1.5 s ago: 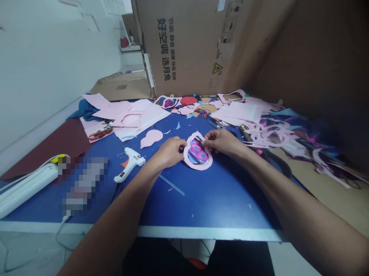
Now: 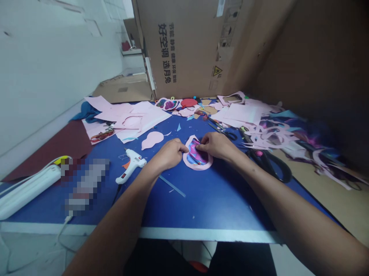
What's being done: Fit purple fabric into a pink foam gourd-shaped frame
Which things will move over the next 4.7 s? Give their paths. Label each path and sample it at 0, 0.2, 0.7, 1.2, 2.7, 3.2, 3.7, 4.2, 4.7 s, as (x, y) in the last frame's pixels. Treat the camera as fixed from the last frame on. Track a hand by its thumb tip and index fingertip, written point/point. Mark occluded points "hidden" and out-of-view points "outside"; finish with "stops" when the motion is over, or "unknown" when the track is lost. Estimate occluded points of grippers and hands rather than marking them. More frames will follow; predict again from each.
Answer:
left hand: (178, 152)/(190, 154) (178, 152)/(189, 155) (183, 136)/(183, 133) (187, 142)/(185, 139) (185, 137)/(183, 140) stops
right hand: (197, 147)/(202, 148) (199, 146)/(201, 148) (199, 144)/(200, 145) (195, 144)/(197, 143) (196, 139)/(199, 143) (199, 138)/(200, 143) (197, 140)/(198, 142) (201, 137)/(202, 140) (195, 139)/(201, 142)

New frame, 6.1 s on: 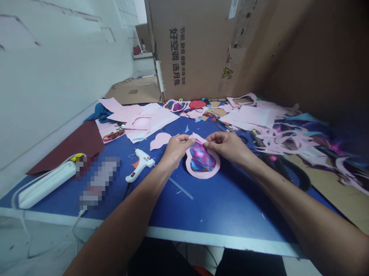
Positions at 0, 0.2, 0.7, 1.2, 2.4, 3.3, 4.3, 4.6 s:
pink foam gourd frame with purple fabric: (202, 158) (203, 158) (202, 159) (203, 159) (203, 160) (203, 159) (211, 152) (212, 149)
left hand: (197, 139)/(195, 141) (196, 139)/(195, 142) (198, 139)/(195, 143) (199, 139)/(196, 142) (203, 141)/(199, 145) (199, 140)/(197, 145) (212, 159)/(207, 151) (210, 158)/(206, 152)
right hand: (201, 146)/(205, 146) (201, 145)/(205, 146) (200, 144)/(205, 147) (201, 145)/(205, 148) (199, 144)/(204, 149) (201, 144)/(206, 149) (208, 133)/(215, 138) (212, 129)/(218, 135)

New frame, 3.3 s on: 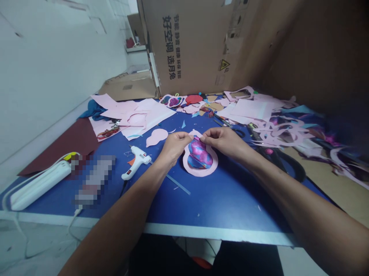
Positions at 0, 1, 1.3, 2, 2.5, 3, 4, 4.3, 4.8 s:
pink foam gourd frame with purple fabric: (200, 155) (207, 148) (209, 144) (204, 149) (202, 153) (200, 157) stops
left hand: (195, 136)/(193, 141) (209, 154)/(204, 147) (206, 153)/(203, 147) (209, 142)/(203, 142) (209, 144)/(202, 145) stops
right hand: (197, 140)/(202, 144) (204, 127)/(211, 133) (208, 124)/(215, 130) (203, 129)/(209, 134) (200, 134)/(204, 138) stops

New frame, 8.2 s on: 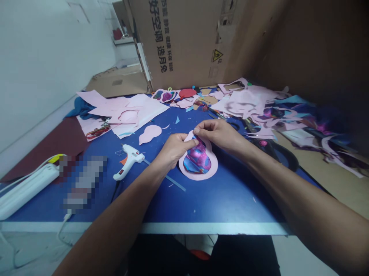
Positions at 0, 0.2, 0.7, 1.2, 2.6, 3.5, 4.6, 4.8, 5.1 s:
pink foam gourd frame with purple fabric: (198, 156) (198, 157) (199, 157) (199, 157) (199, 157) (202, 150) (206, 142) (204, 146) (202, 155)
left hand: (204, 142)/(197, 145) (204, 143)/(197, 144) (202, 143)/(198, 144) (204, 143)/(198, 144) (200, 138)/(195, 143) (206, 146)/(201, 146) (211, 151)/(203, 143) (205, 139)/(198, 134) (202, 135)/(192, 136)
right hand: (191, 133)/(195, 136) (191, 134)/(195, 136) (192, 133)/(196, 136) (191, 133)/(195, 137) (190, 130)/(198, 137) (195, 127)/(202, 131) (200, 119)/(207, 122) (197, 122)/(204, 126) (191, 131)/(197, 135)

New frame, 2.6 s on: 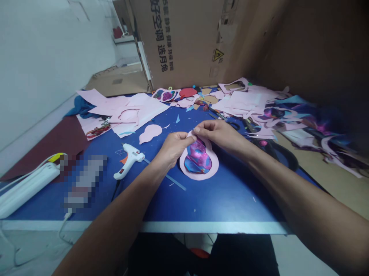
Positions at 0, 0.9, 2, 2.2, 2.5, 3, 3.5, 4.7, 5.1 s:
pink foam gourd frame with purple fabric: (199, 156) (202, 150) (207, 142) (205, 146) (203, 155) (200, 157) (200, 154) (202, 157) (203, 157)
left hand: (200, 137)/(195, 143) (207, 146)/(201, 146) (211, 150)/(204, 143) (206, 139)/(199, 133) (202, 135)/(192, 136) (194, 137)/(189, 140) (192, 134)/(188, 137) stops
right hand: (191, 130)/(198, 137) (196, 127)/(202, 130) (201, 118)/(208, 122) (198, 121)/(204, 125) (192, 131)/(198, 134) (192, 129)/(201, 137) (190, 135)/(197, 138) (187, 137)/(197, 140) (187, 138)/(197, 141)

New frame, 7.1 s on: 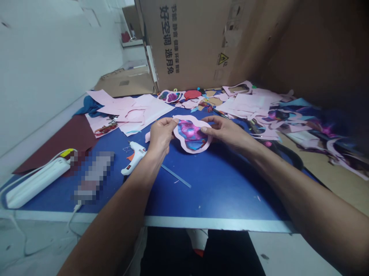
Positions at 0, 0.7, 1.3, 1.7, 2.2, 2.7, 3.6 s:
right hand: (197, 131)/(199, 125) (195, 141)/(194, 124) (207, 121)/(207, 114) (205, 122)/(205, 118) (201, 132)/(205, 130) stops

